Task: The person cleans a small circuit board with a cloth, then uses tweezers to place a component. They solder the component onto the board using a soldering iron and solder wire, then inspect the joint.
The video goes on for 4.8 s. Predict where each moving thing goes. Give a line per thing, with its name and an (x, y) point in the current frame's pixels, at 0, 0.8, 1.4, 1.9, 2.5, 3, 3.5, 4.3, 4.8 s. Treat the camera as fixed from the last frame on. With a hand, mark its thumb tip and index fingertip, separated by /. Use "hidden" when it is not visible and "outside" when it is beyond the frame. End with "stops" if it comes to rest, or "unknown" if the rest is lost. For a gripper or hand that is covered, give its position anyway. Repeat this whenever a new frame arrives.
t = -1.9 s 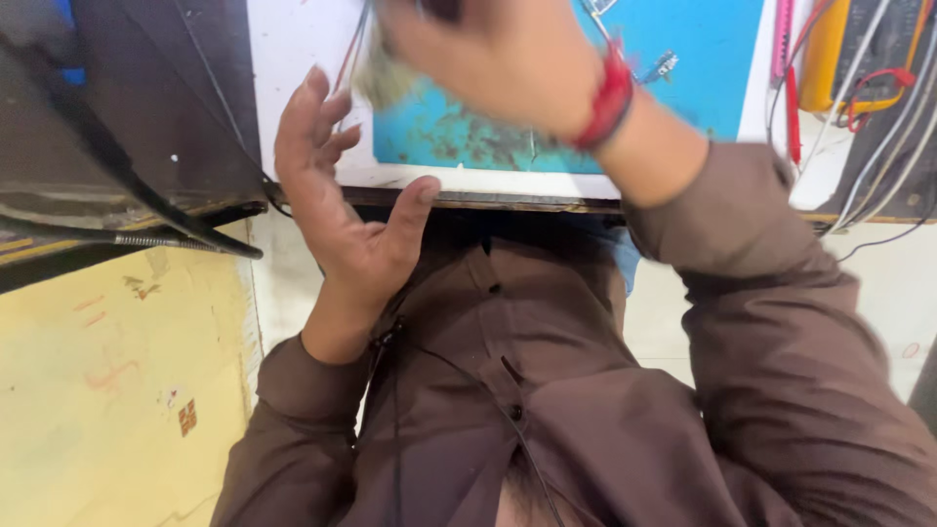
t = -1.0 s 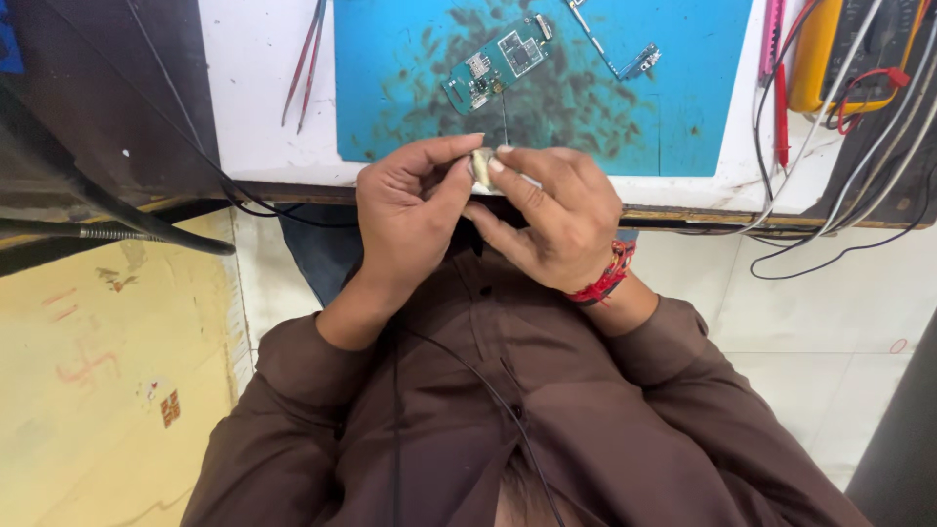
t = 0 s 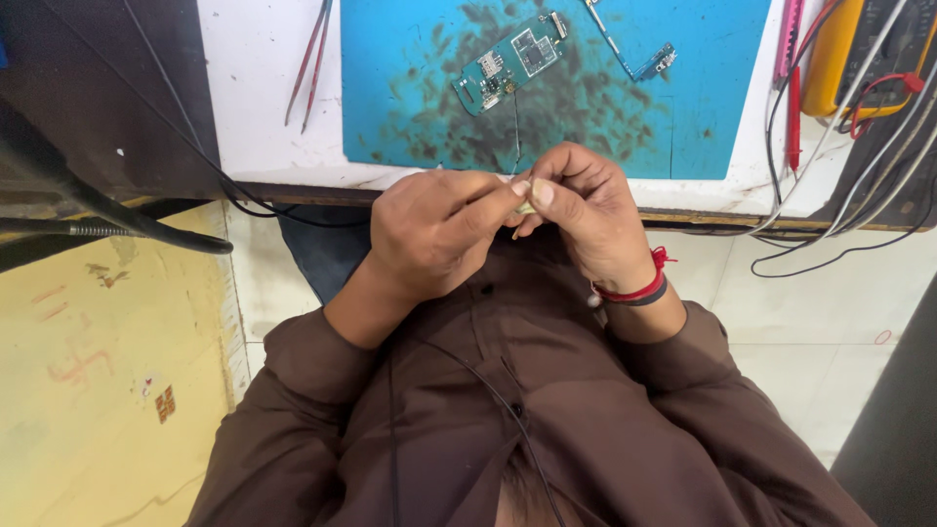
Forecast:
small crumpled pale cloth: (526, 203) (582, 125) (525, 84) (529, 110) (521, 87) (525, 96) (509, 116) (515, 121) (518, 94)
left hand: (503, 202)/(522, 182) (499, 163)/(498, 109) (493, 122)/(495, 96) (497, 125)/(497, 97) (491, 122)/(491, 98) (483, 127)/(489, 93) (472, 132)/(492, 95) (473, 129)/(494, 97) (465, 129)/(492, 91)
right hand: (539, 186)/(532, 183) (571, 135)/(581, 108) (525, 103)/(529, 88) (527, 107)/(534, 99) (531, 100)/(531, 86) (525, 107)/(529, 95) (519, 106)/(520, 91) (521, 121)/(523, 103) (516, 116)/(521, 102)

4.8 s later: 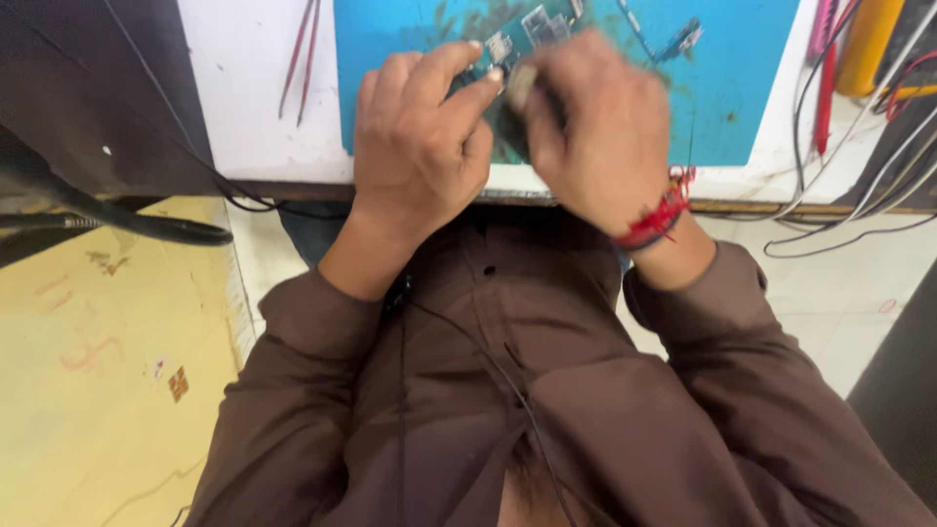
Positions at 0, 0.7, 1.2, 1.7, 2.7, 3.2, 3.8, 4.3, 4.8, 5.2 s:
small crumpled pale cloth: (520, 83) (507, 121) (548, 53) (502, 120) (508, 114) (580, 69) hidden hidden hidden hidden
small green rectangular circuit board: (520, 40) (514, 58) (515, 52) (510, 63) (519, 55) (509, 59) (500, 60) (491, 37) (494, 24) (494, 24)
red-handled metal tweezers: (302, 53) (302, 53) (302, 53) (302, 53) (302, 53) (302, 53) (302, 53) (302, 53) (286, 50) (559, 162)
left hand: (465, 122)/(492, 81) (467, 127)/(493, 89) (461, 139)/(489, 103) (465, 129)/(490, 91) (467, 125)/(491, 85) (474, 122)/(486, 79) (492, 97)/(463, 49) (459, 91)/(434, 41) (292, 82)/(279, 58) (528, 206)/(527, 168)
right hand: (518, 108)/(523, 92) (514, 106)/(520, 85) (544, 87)/(549, 63) (503, 108)/(513, 90) (515, 112)/(523, 97) (586, 85)/(584, 70) (666, 56)/(688, 86) (632, 82)/(657, 103) (630, 82)/(658, 98) (538, 185)/(529, 146)

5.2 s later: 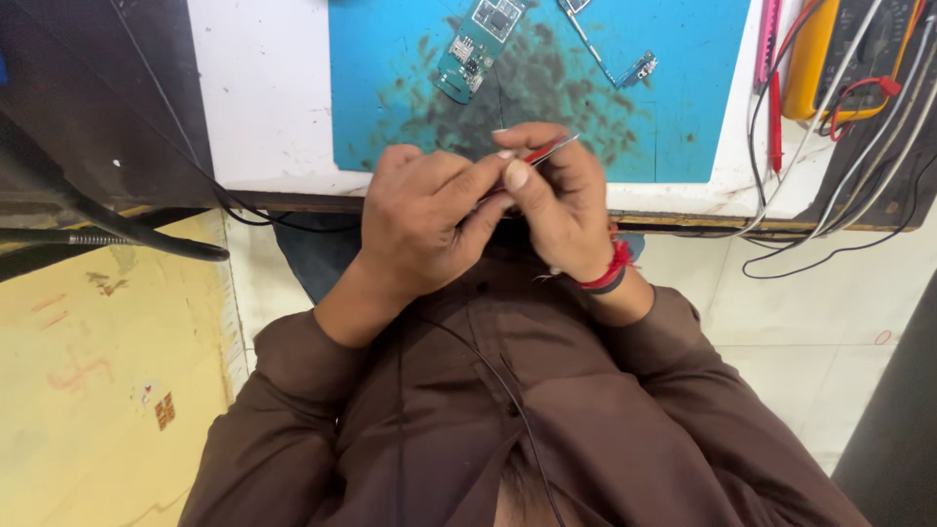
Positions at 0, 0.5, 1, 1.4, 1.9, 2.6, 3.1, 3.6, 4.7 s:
red-handled metal tweezers: (536, 155) (555, 168) (554, 152) (593, 126) (561, 148) (606, 105) (571, 63) (546, 83) (563, 65)
circuit board with long narrow arm: (583, 34) (583, 34) (583, 34) (583, 34) (583, 34) (583, 34) (570, 6) (575, 6) outside
left hand: (508, 196)/(506, 158) (486, 183)/(481, 173) (492, 177)/(479, 174) (491, 170)/(470, 157) (491, 168)/(479, 157) (463, 135)/(441, 144) (472, 133)/(458, 110) (464, 130)/(448, 122) (475, 143)/(449, 83)
right hand: (517, 177)/(509, 143) (577, 154)/(572, 147) (584, 142)/(572, 135) (616, 114)/(614, 107) (556, 150)/(554, 130) (562, 100)/(584, 87) (518, 76)/(516, 54) (506, 89)/(503, 77) (519, 55)/(543, 52)

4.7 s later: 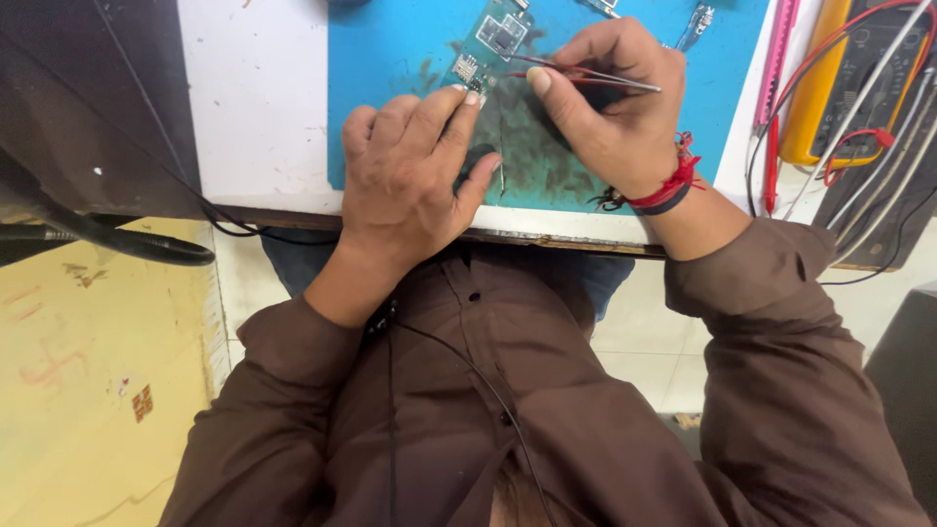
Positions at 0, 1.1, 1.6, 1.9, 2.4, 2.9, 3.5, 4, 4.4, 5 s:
small green rectangular circuit board: (486, 51) hidden (468, 33) (476, 30) stops
red-handled metal tweezers: (581, 75) (613, 54) (599, 55) (601, 52) (597, 51) (576, 57) stops
circuit board with long narrow arm: (609, 7) outside stops
right hand: (544, 70)/(569, 68) (556, 48)/(566, 42) (546, 54)/(553, 48) (544, 53)/(557, 46) (543, 53)/(557, 45) (526, 59)/(542, 46) stops

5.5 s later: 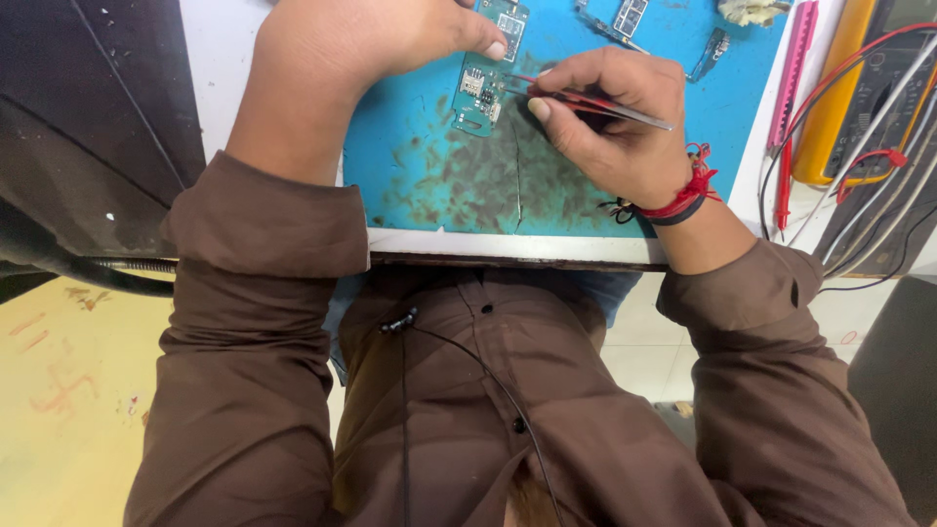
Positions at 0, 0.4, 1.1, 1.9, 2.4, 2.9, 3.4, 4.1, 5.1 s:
red-handled metal tweezers: (586, 101) (588, 99) (584, 108) (588, 107) (591, 103) (585, 47) (591, 58) (588, 63) (595, 57)

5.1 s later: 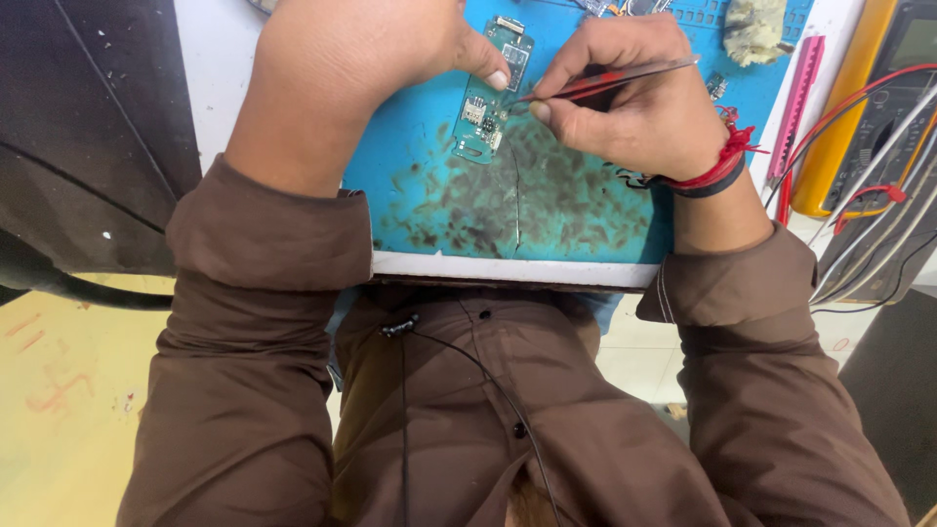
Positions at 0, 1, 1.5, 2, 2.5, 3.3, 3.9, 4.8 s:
left hand: (501, 77)/(451, 27) (500, 77)/(453, 29) (504, 76)/(457, 28) (501, 76)/(464, 33) (500, 75)/(459, 32) (499, 74)/(463, 34) (499, 75)/(472, 33) (498, 78)/(463, 38)

